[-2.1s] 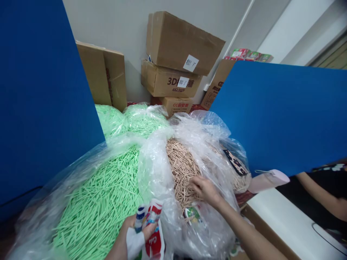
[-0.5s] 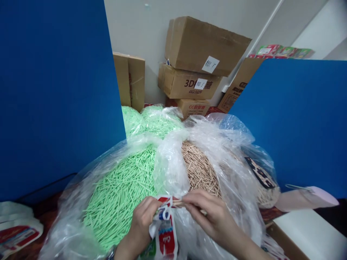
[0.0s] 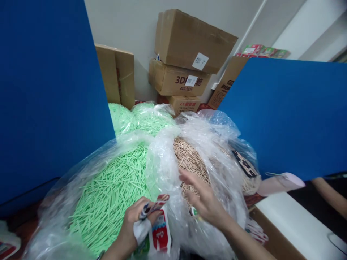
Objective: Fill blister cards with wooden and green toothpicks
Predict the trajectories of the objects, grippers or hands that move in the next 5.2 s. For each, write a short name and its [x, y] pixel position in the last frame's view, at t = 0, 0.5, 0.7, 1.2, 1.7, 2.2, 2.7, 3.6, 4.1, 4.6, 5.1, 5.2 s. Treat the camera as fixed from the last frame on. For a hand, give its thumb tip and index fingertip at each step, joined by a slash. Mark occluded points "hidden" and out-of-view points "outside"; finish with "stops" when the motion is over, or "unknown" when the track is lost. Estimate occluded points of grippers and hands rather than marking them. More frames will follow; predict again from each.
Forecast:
red and green Cola blister card: [152, 209] [151, 213] [151, 225] [142, 229] [150, 222] [146, 220] [126, 233] [92, 207] [115, 203] [119, 202] [121, 198] [122, 199]
bunch of wooden toothpicks: [160, 202] [158, 209] [160, 216] [152, 220] [160, 214] [156, 209] hidden hidden hidden hidden hidden hidden
small pinch of wooden toothpicks: hidden hidden hidden [196, 175] [161, 210] hidden hidden hidden hidden hidden hidden hidden
bunch of green toothpicks: hidden hidden hidden hidden hidden hidden hidden hidden hidden [151, 193] [152, 180] [152, 182]
left hand: [157, 210]/[155, 216] [159, 212]/[157, 215] [155, 222]/[157, 216] [154, 226]/[155, 221] [156, 223]/[156, 223] [145, 218]/[142, 217] [133, 236]/[131, 241] [89, 220]/[78, 236] [112, 213]/[103, 227] [119, 211]/[115, 219] [121, 208]/[114, 219] [122, 208]/[115, 220]
right hand: [187, 190]/[181, 171] [196, 187]/[192, 188] [197, 186]/[192, 187] [194, 180]/[192, 170] [172, 209]/[174, 202] [161, 203]/[151, 194] [121, 239]/[140, 230] [152, 199]/[144, 203] [148, 204]/[155, 201] [150, 193]/[151, 199] [151, 175]/[150, 178] [151, 174]/[151, 178]

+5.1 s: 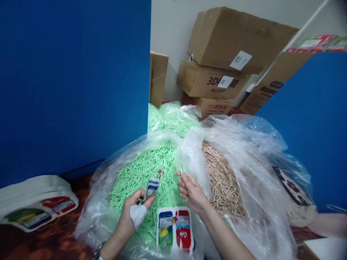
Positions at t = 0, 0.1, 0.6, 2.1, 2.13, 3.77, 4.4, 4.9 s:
red and green Cola blister card: [152, 188] [154, 189] [163, 191] [143, 187] [144, 186] [152, 188] [118, 162] [118, 162]
left hand: [153, 197]/[147, 205] [153, 197]/[147, 206] [161, 198]/[160, 206] [143, 195]/[142, 197] [144, 195]/[142, 198] [147, 194]/[146, 181] [117, 157]/[115, 157] [108, 161]/[99, 159]
right hand: [183, 173]/[178, 176] [184, 172]/[181, 176] [181, 175]/[173, 183] [168, 196]/[168, 201] [168, 194]/[168, 199] [164, 183]/[161, 185] [179, 206]/[176, 202] [185, 206]/[184, 208]

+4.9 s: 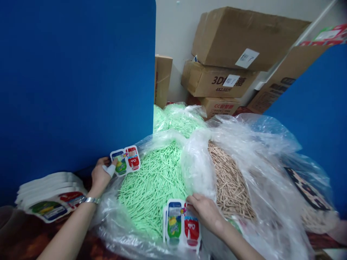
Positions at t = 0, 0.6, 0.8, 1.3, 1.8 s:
red and green Cola blister card: [183, 224] [178, 216] [189, 222] [188, 216] [198, 212]
left hand: [116, 160]/[108, 158] [181, 220]/[160, 183] [186, 221]/[181, 203] [189, 212]/[184, 219] [200, 214]/[195, 220]
right hand: [191, 204]/[190, 207] [185, 196]/[184, 200] [182, 196]/[183, 199] [192, 195]/[194, 200] [206, 211]/[205, 201]

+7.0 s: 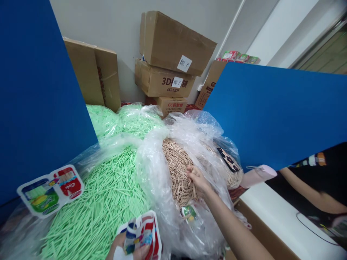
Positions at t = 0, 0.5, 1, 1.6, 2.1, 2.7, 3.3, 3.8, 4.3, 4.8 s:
red and green Cola blister card: hidden [146, 233] [181, 212] [171, 207] [165, 205] [152, 219] [148, 221] [145, 223] [142, 219] [127, 225]
bunch of wooden toothpicks: [190, 172] [186, 171] [186, 173] [180, 179] [178, 186] [183, 190] [184, 182] [187, 182] [161, 193] hidden
right hand: [187, 174]/[188, 170] [183, 168]/[186, 165] [185, 172]/[185, 167] [176, 182]/[175, 172] [175, 185]/[172, 184] [181, 179]/[179, 182] [182, 180]/[183, 182] [185, 173]/[183, 175] [160, 191]/[154, 196] [140, 221]/[130, 202]

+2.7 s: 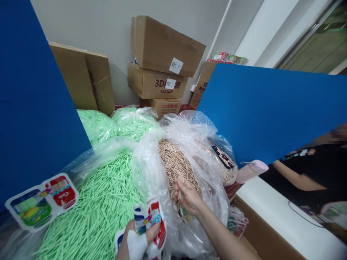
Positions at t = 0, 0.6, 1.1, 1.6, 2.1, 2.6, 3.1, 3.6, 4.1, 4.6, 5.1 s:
red and green Cola blister card: [149, 222] [146, 224] [143, 226] [140, 223] [126, 229] outside [99, 236] [102, 228] [107, 219] [110, 220] [106, 217]
bunch of wooden toothpicks: [179, 191] [181, 183] [184, 182] [156, 195] hidden hidden hidden hidden hidden hidden hidden
bunch of green toothpicks: hidden hidden hidden hidden hidden hidden hidden [136, 207] [136, 192] [122, 195] [106, 217]
right hand: [177, 180]/[176, 182] [179, 180]/[180, 182] [181, 174]/[179, 175] [155, 193]/[150, 199] [136, 225]/[125, 206] outside [134, 217]/[141, 212] [134, 213]/[136, 214] [136, 186]/[134, 188] [123, 190]/[116, 194] [124, 193]/[123, 176]

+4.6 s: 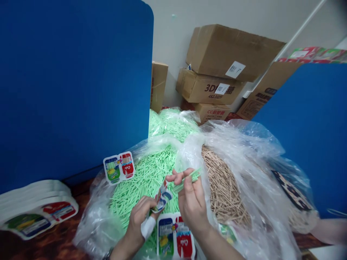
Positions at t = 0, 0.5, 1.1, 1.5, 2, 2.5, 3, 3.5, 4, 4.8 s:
red and green Cola blister card: [162, 198] [162, 193] [164, 189] [149, 190] [120, 168] stops
red and green Cola blister card: [176, 237] [176, 237] [176, 237] [176, 237] [176, 237] [178, 225] [176, 234] [182, 222] [176, 229] [176, 217]
bunch of green toothpicks: [187, 181] [164, 193] hidden hidden hidden hidden hidden hidden hidden hidden
left hand: [158, 207]/[159, 212] [158, 206]/[157, 209] [146, 202]/[149, 190] [145, 191]/[146, 189] [119, 167]/[115, 167] [134, 183]/[125, 171] [179, 228]/[173, 196] [179, 209]/[174, 201] [184, 216]/[178, 204] [188, 224]/[180, 229]
right hand: [188, 177]/[181, 178] [183, 180]/[178, 166] [173, 183]/[172, 183] [169, 196]/[167, 183] [184, 223]/[183, 216] [188, 204]/[183, 205] [182, 200]/[178, 206] [198, 197]/[192, 199] [186, 200]/[182, 204] [192, 206]/[190, 212]

